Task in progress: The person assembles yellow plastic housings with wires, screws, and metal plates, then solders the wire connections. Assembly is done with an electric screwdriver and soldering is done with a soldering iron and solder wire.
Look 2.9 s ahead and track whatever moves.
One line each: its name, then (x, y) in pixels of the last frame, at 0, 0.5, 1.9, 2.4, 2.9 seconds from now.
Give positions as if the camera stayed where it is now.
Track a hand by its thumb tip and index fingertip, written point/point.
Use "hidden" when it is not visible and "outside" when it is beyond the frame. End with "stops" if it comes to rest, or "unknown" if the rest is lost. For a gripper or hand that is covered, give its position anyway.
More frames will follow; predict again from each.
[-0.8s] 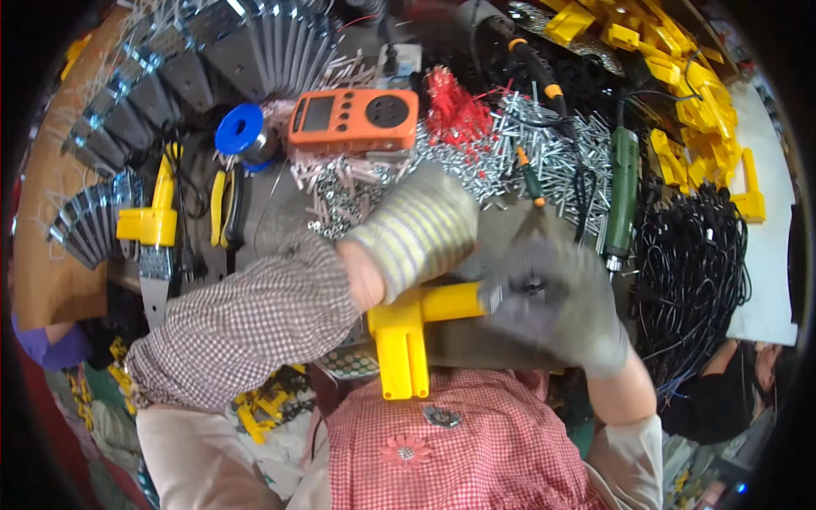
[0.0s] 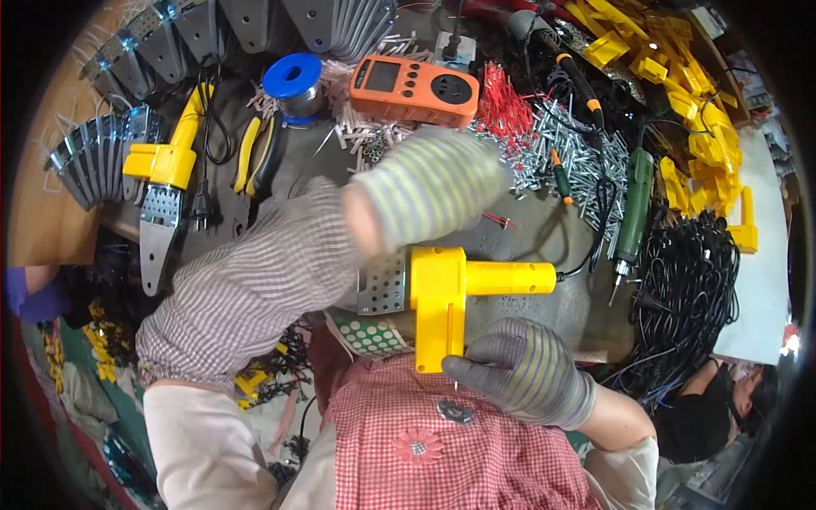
left hand: (470, 195)/(472, 185) (437, 251)/(438, 231) (521, 199)/(521, 193) (534, 270)/(538, 255) (521, 277)/(532, 260)
right hand: (469, 392)/(451, 366) (456, 394)/(440, 361) (533, 307)/(540, 295) (565, 250)/(570, 228) (549, 178)/(547, 170)

